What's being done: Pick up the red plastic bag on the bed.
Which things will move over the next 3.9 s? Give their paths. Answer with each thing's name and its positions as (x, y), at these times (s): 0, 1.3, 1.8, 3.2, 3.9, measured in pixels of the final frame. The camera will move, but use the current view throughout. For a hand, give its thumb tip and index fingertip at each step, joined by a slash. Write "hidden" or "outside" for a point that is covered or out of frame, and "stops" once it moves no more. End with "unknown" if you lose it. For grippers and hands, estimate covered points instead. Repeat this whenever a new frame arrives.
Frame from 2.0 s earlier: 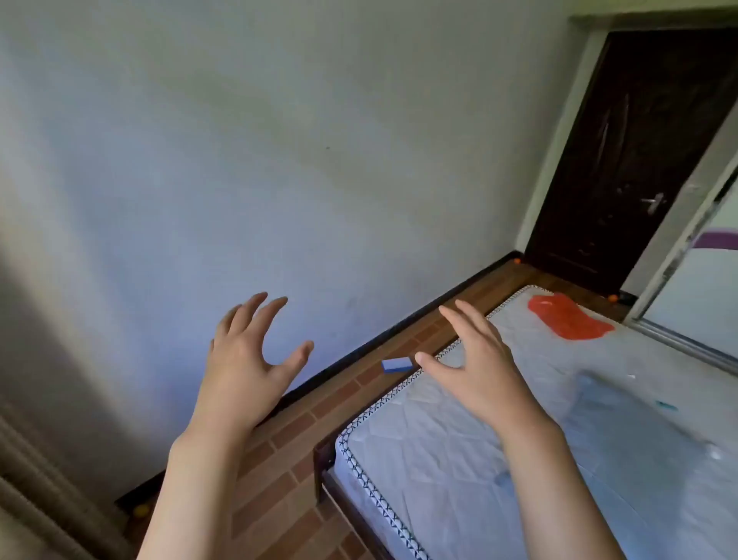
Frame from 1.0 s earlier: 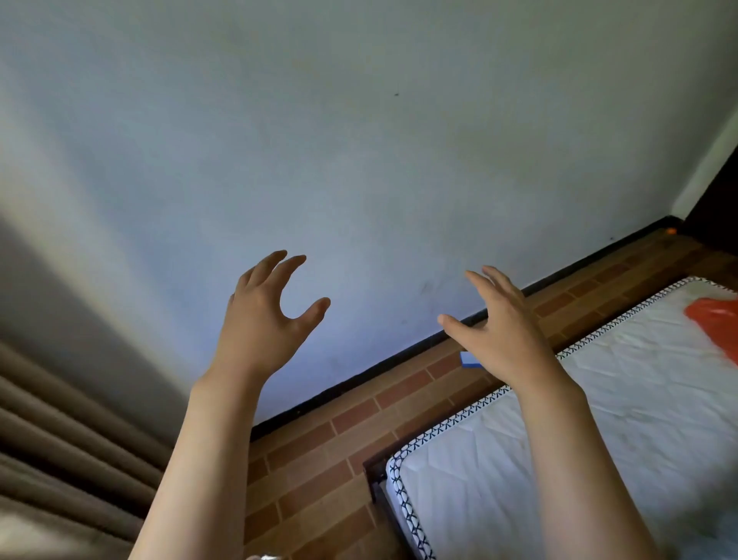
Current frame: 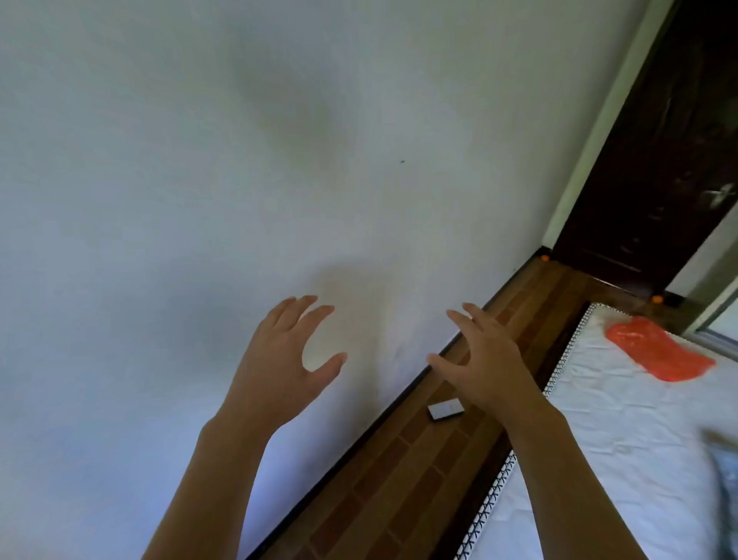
left hand: (343, 353)/(332, 308) (526, 255)/(521, 241) (554, 231)/(553, 221) (592, 175)/(588, 171) (620, 169)/(619, 164)
right hand: (427, 349)/(447, 307) (569, 277)/(595, 266) (594, 263)/(620, 259) (622, 193)/(639, 189) (650, 186)/(666, 176)

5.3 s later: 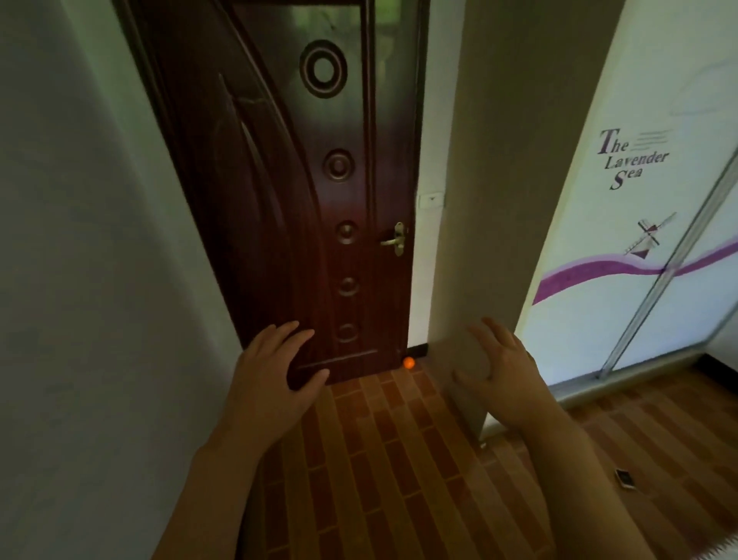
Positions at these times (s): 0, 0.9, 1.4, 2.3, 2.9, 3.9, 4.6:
left hand: (325, 368)/(312, 328) (582, 294)/(582, 274) (614, 271)/(627, 259) outside outside outside outside
right hand: (446, 359)/(466, 325) (672, 369)/(726, 360) (694, 347)/outside outside outside outside outside

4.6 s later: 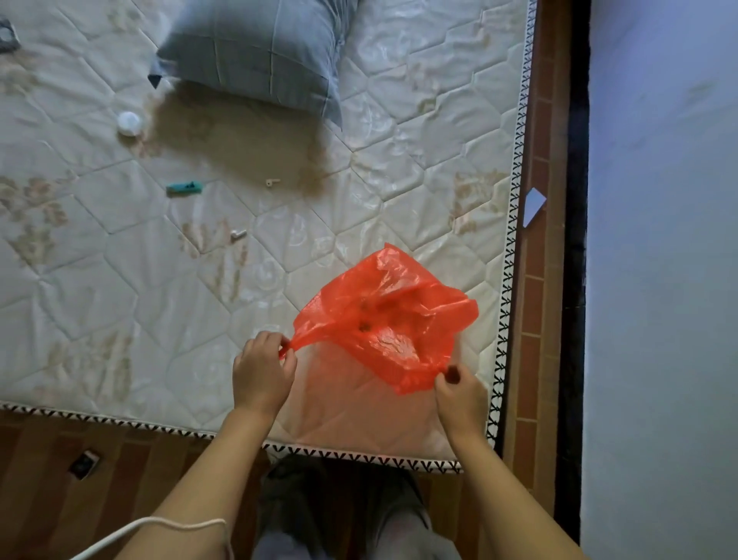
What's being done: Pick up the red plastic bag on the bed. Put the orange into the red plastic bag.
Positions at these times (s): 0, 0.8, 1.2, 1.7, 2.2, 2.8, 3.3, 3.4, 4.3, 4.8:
red plastic bag with black print: (389, 320) (415, 294) (505, 267) (409, 407) outside hidden hidden hidden hidden hidden
left hand: (288, 354)/(288, 351) (409, 334)/(420, 300) (598, 282)/(529, 203) (420, 486)/(361, 449) outside unknown
right hand: (440, 376)/(436, 379) (542, 286)/(539, 269) (543, 301)/(587, 213) (445, 412)/(463, 373) outside unknown

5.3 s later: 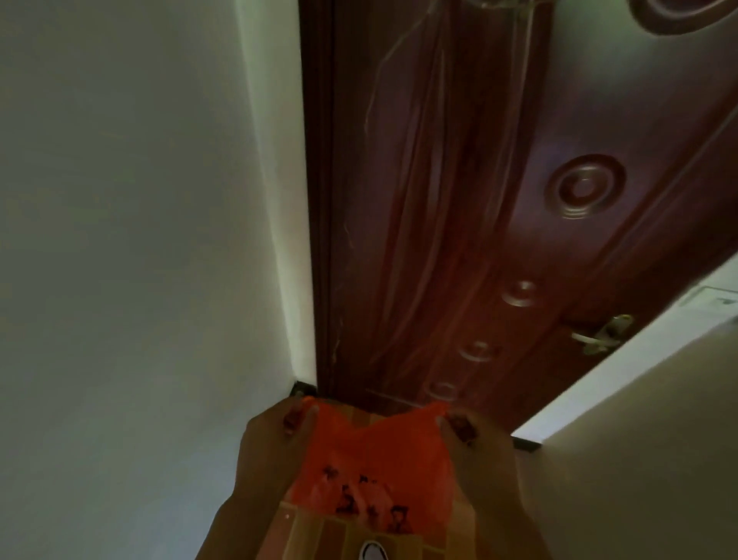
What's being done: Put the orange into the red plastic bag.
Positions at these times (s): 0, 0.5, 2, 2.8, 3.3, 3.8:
red plastic bag with black print: (374, 468) (344, 413) (325, 439) (329, 439) (325, 451) (324, 456)
left hand: (314, 404)/(311, 419) (293, 386)/(295, 392) (299, 418)/(296, 405) (323, 443)/(328, 430) (318, 438)/(310, 440) (320, 452)/(315, 439)
right hand: (438, 421)/(441, 421) (388, 380)/(389, 379) (371, 441)/(369, 429) (327, 449)/(333, 422) (335, 450)/(344, 435) (326, 455)/(332, 436)

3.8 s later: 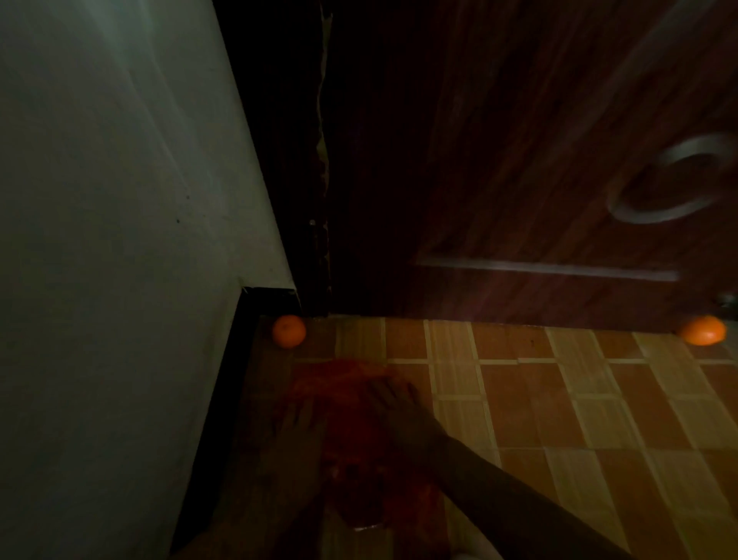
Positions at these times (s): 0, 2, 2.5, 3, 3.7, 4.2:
red plastic bag with black print: (357, 439) hidden (352, 453) (371, 442) (406, 433) hidden
small orange: (288, 331) hidden (320, 360) (354, 457) (354, 444) hidden

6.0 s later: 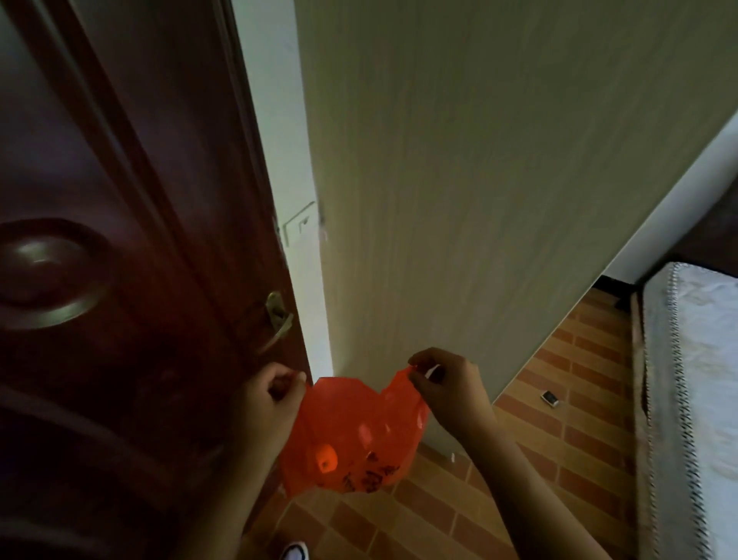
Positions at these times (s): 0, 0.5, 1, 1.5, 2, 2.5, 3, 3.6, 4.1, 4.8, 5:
red plastic bag with black print: (352, 434) (361, 384) (404, 394) (399, 422) (393, 426) (386, 429) (382, 431) (385, 440) (381, 444) (381, 449) (379, 454)
small orange: (326, 458) (334, 397) (377, 399) (376, 426) (381, 421) (374, 422) (370, 429) hidden hidden hidden hidden
left hand: (302, 377)/(298, 384) (334, 333)/(328, 337) (370, 347)/(365, 351) (371, 385)/(365, 388) (369, 411)/(366, 412) (365, 415)/(360, 416) (374, 418)/(381, 410) (367, 470)/(383, 457) (373, 436)/(376, 409) (373, 460)/(380, 445) (371, 462)/(372, 454)
right hand: (414, 373)/(410, 363) (431, 360)/(429, 349) (475, 388)/(474, 377) (452, 422)/(451, 413) (426, 436)/(423, 431) (413, 440)/(410, 436) (388, 430)/(391, 415) (386, 447)/(393, 419) (398, 460)/(388, 430) (388, 464)/(389, 434) (392, 468)/(392, 437)

